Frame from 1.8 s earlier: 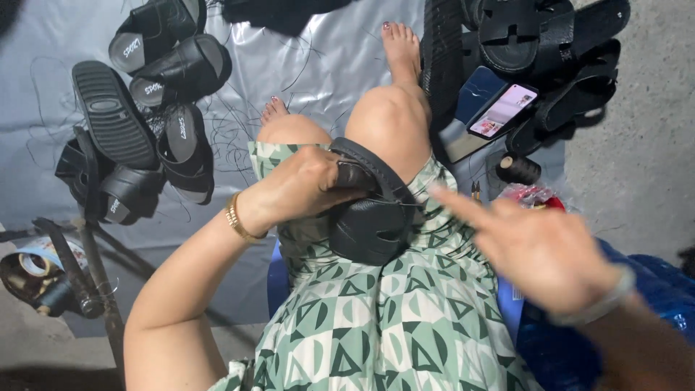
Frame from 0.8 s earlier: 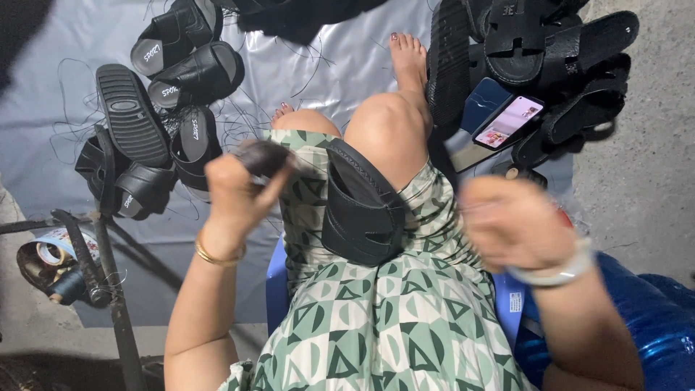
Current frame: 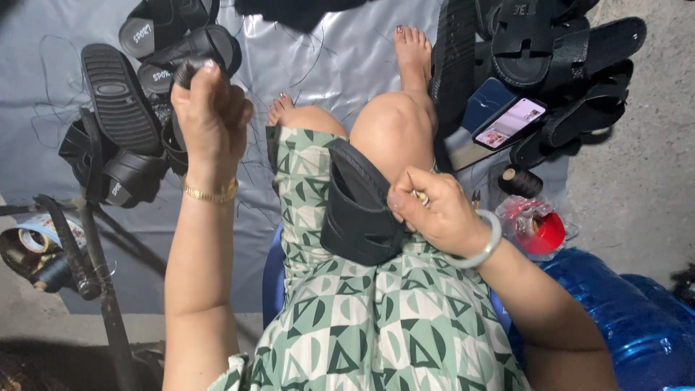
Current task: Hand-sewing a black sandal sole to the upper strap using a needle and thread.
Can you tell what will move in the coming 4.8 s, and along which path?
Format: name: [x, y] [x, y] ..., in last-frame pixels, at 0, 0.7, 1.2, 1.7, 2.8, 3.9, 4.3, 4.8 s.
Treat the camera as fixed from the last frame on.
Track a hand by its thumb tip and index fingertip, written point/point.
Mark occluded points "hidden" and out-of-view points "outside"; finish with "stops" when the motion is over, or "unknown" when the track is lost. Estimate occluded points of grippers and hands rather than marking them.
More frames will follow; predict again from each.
black slide sandal: [361, 209] [375, 201] [377, 199] [375, 194] [348, 214] [365, 211] stops
sewing awl needle: [418, 197] [418, 210] [417, 208] [413, 204] [411, 213] [424, 208] [428, 207] [447, 203]
black sewing thread: [375, 206] hidden hidden hidden hidden [397, 215] [380, 212] [388, 212]
left hand: [220, 66]/[208, 102] [405, 251]/[346, 154] [406, 242]/[354, 153] [406, 235]/[353, 151] [325, 252]/[336, 242] [320, 182]/[318, 171] [311, 195]/[307, 194] [312, 178]/[304, 183]
right hand: [392, 193]/[405, 211] [452, 231]/[418, 207] [470, 229]/[415, 205] [448, 217]/[409, 203] [431, 221]/[398, 195] [488, 212]/[488, 215] [440, 206]/[421, 204] [419, 224]/[427, 222]

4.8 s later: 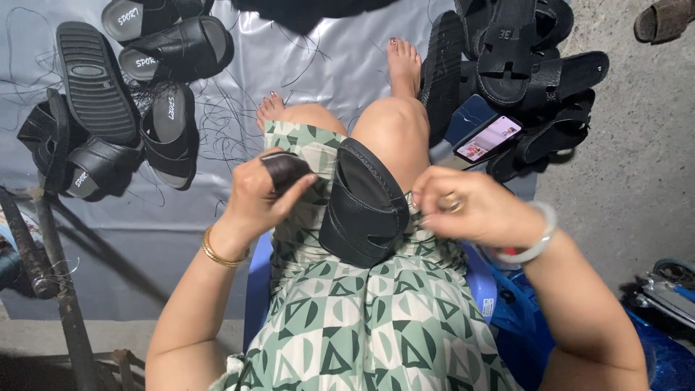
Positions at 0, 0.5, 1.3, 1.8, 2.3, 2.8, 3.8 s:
black slide sandal: [364, 206] [364, 206] [364, 206] [368, 228] [377, 267] [372, 256] [387, 214]
sewing awl needle: [447, 202] [462, 191] [501, 161] [394, 186] [435, 286] [415, 251] [407, 247]
black sewing thread: [391, 209] [388, 212] [381, 217] [355, 180] hidden hidden hidden
left hand: [316, 172]/[308, 177] [186, 136]/[208, 153] [380, 200]/[378, 169] [15, 207]/[4, 205] [344, 313]/[319, 312] [169, 278]/[137, 279] [404, 266]/[376, 184]
right hand: [420, 221]/[428, 219] [480, 159]/[484, 126] [462, 156]/[468, 183] [364, 202]/[351, 154] [413, 277]/[417, 254] [385, 251]/[390, 222] [434, 265]/[408, 245]

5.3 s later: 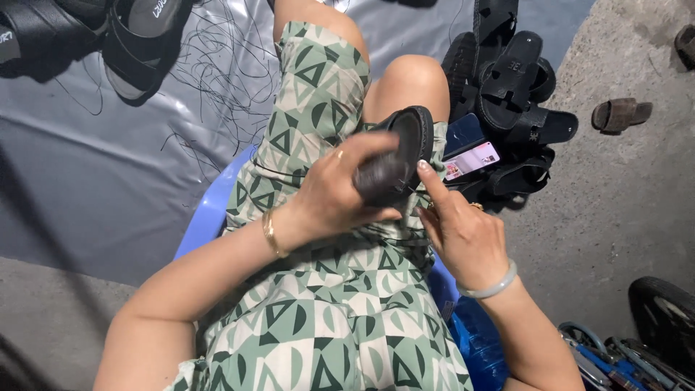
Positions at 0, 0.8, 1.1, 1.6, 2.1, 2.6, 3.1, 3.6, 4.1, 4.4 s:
black slide sandal: [400, 152] [397, 149] [403, 149] [400, 151] [380, 158] [380, 158] [389, 157] [398, 144] [379, 153] [379, 153]
sewing awl needle: [419, 193] [414, 188] [416, 192] [480, 228] [474, 229] [408, 229] [431, 213] [450, 199] [481, 207] [494, 200]
black sewing thread: [277, 174] [392, 177] [393, 178] [428, 201] [423, 200] [370, 208] [497, 184] [417, 185] stops
left hand: [406, 220]/[397, 141] [384, 173]/[360, 181] [390, 183]/[385, 181] [385, 189]/[404, 149] [341, 117]/[316, 86] [407, 285]/[395, 272] [361, 179]/[336, 166] [395, 176]/[389, 164] [323, 62]/[327, 88] [352, 71]/[349, 90]
right hand: [423, 211]/[420, 168] [421, 198]/[422, 164] [418, 206]/[418, 172] [497, 257]/[484, 207] [483, 228]/[462, 233] [406, 229]/[383, 209] [587, 193]/[597, 175] [420, 186]/[420, 185] [469, 200]/[459, 217] [452, 192]/[457, 214]

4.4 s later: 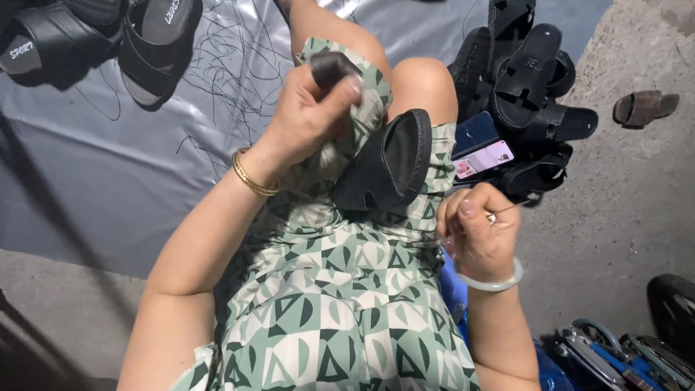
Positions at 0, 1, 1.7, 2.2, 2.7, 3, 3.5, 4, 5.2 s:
black slide sandal: [386, 165] [410, 158] [419, 157] [406, 158] [418, 153] [418, 157] [417, 153] [400, 160] [400, 160]
sewing awl needle: [505, 211] [431, 192] [439, 192] [437, 192] [435, 192] [431, 193] [533, 246] [476, 217] [487, 205]
black sewing thread: [421, 193] [307, 143] [307, 143] [310, 142] [415, 188] [406, 184] [472, 217] [437, 193] [437, 190]
left hand: [361, 85]/[358, 102] [412, 210]/[423, 104] [420, 209]/[431, 121] [389, 184]/[378, 188] [403, 190]/[420, 182] [409, 198]/[401, 199] [422, 188]/[446, 164] [352, 143]/[351, 131] [347, 34]/[353, 69]
right hand: [462, 202]/[466, 223] [451, 222]/[439, 188] [456, 203]/[438, 172] [441, 201]/[423, 176] [442, 201]/[447, 169] [444, 209]/[437, 183] [547, 276]/[539, 224] [435, 237]/[465, 201] [461, 192]/[458, 201]

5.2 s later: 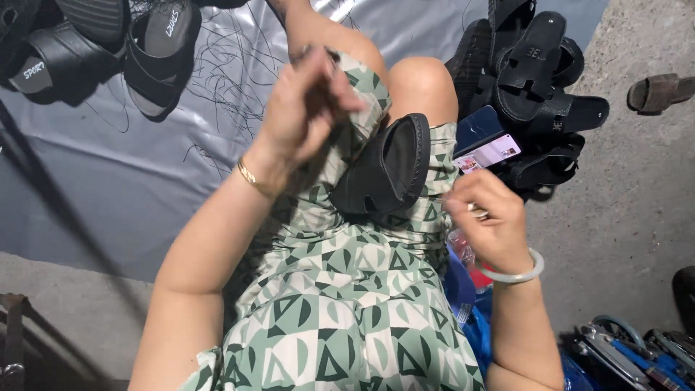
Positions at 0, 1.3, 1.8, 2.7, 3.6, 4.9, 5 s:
black slide sandal: [386, 168] [405, 197] [385, 179] [407, 172] [392, 175] [390, 177] [389, 180]
sewing awl needle: [476, 212] [464, 196] [449, 199] [425, 205] [420, 199] [447, 225] [450, 213]
black sewing thread: [426, 197] hidden [379, 195] hidden [401, 189] [419, 207] [420, 207]
left hand: [320, 50]/[330, 83] [372, 227]/[370, 206] [294, 155]/[285, 109] [409, 227]/[406, 155] [386, 192]/[392, 185] [338, 163]/[375, 155] [368, 208]/[378, 192]
right hand: [448, 199]/[447, 208] [443, 181]/[441, 150] [454, 221]/[451, 195] [461, 214]/[417, 184] [430, 215]/[423, 181] [425, 212]/[433, 216] [432, 206]/[427, 209]

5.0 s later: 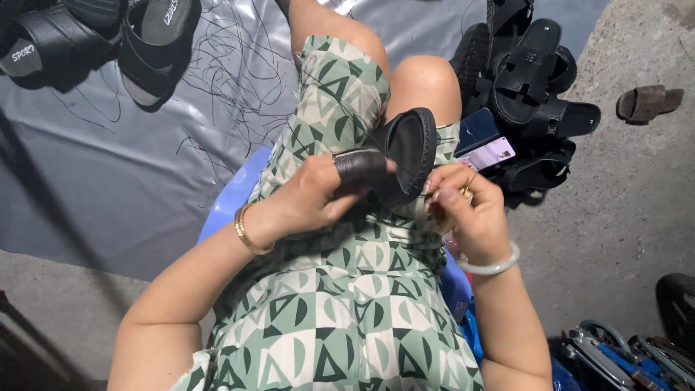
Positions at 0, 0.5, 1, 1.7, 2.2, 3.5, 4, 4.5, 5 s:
black slide sandal: [400, 159] [402, 158] [391, 163] [391, 163] [406, 156] [405, 148] [415, 155] [408, 154] [411, 159]
sewing awl needle: [456, 198] [634, 200] [487, 204] [455, 189] [434, 179] [432, 181] [446, 195] [460, 192] [475, 189]
black sewing thread: [424, 194] [587, 158] [434, 185] hidden hidden [413, 171] [404, 179] [445, 214] [429, 185]
left hand: [376, 188]/[388, 172] [373, 171]/[374, 140] [306, 37]/[308, 66] [267, 85]/[271, 81] [410, 211]/[411, 105] [392, 223]/[386, 219] [406, 203]/[423, 136] [391, 165]/[415, 142] [393, 161]/[393, 154]
right hand: [439, 190]/[433, 194] [611, 178]/[634, 148] [466, 194]/[458, 206] [469, 203]/[464, 169] [475, 204]/[441, 172] [448, 193]/[439, 159] [460, 214]/[443, 166] [490, 254]/[475, 239] [444, 183]/[443, 192]

